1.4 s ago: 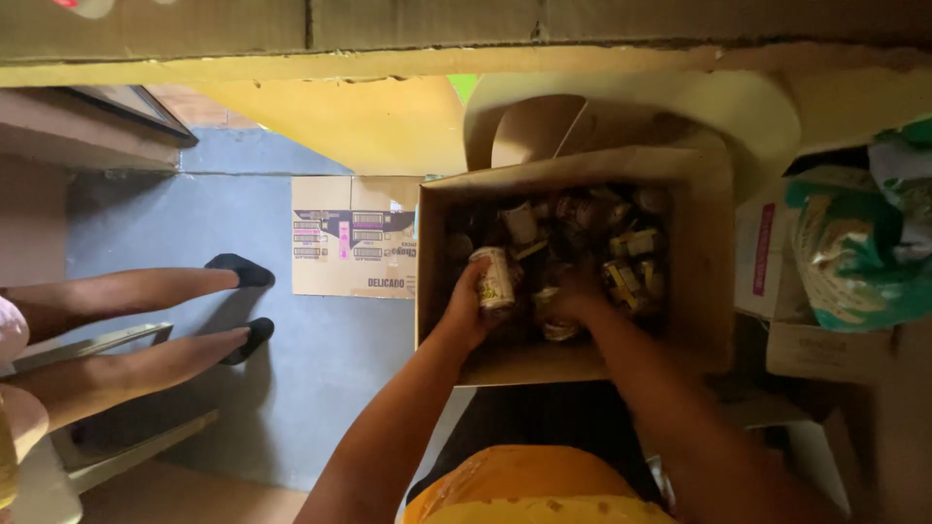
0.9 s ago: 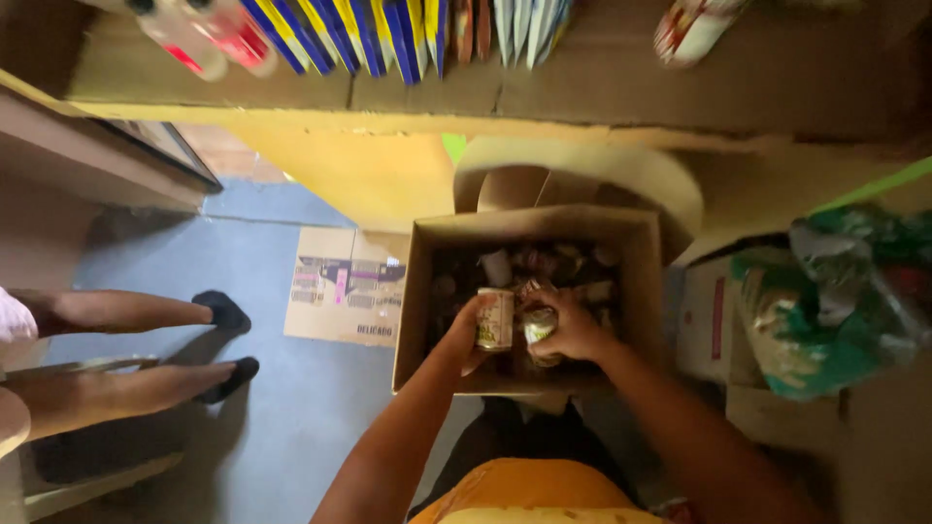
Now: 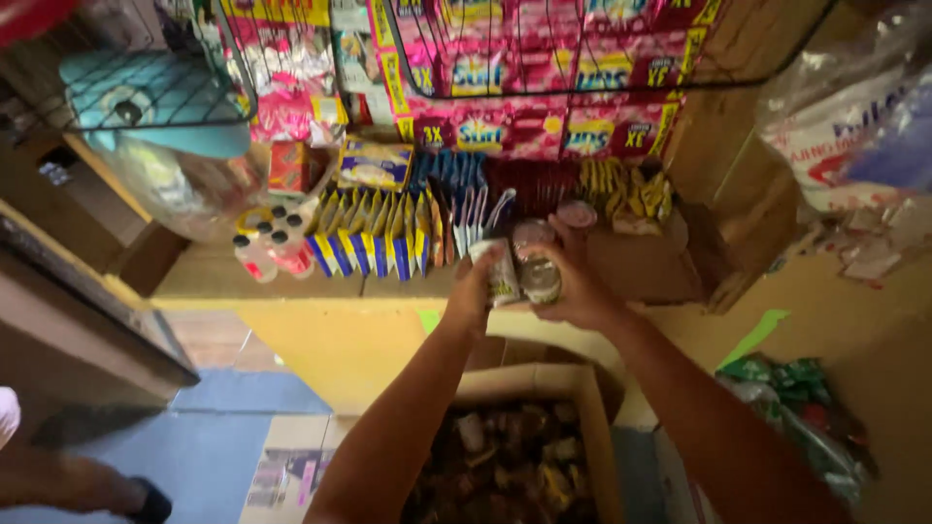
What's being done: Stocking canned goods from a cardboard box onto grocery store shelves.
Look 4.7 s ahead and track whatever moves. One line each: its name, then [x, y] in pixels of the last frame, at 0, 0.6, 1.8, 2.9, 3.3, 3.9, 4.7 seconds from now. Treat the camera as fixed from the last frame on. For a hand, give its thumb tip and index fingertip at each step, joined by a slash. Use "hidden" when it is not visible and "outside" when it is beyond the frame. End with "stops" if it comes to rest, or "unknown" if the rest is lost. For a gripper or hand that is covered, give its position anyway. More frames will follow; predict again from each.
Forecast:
white-labeled can: [498, 272] [487, 295] hidden hidden [663, 239] stops
white-labeled can with gold lid: [540, 278] [645, 253] [618, 258] [618, 258] [618, 258] [618, 258] hidden
green and yellow sardine can: [532, 240] [532, 260] [532, 260] [532, 260] [532, 260] [532, 260] hidden
green and yellow sardine can: hidden hidden hidden hidden [521, 454] [512, 294] [526, 281]
green and yellow sardine can: hidden hidden hidden [566, 463] [568, 462] [580, 285] [558, 184]
open cardboard box of cans: [502, 451] [502, 451] [547, 414] [520, 443] stops
left hand: [495, 250]/[501, 246] [492, 281]/[480, 262] [585, 363]/[588, 347] [530, 452]/[509, 421] [504, 442]/[514, 447] [515, 310]/[516, 273] [517, 274]/[540, 241]
right hand: [535, 309]/[525, 256] [618, 251]/[664, 225] [612, 378]/[615, 354] [554, 487]/[567, 445] [567, 470]/[565, 437] [570, 309]/[594, 256] [546, 212]/[587, 139]

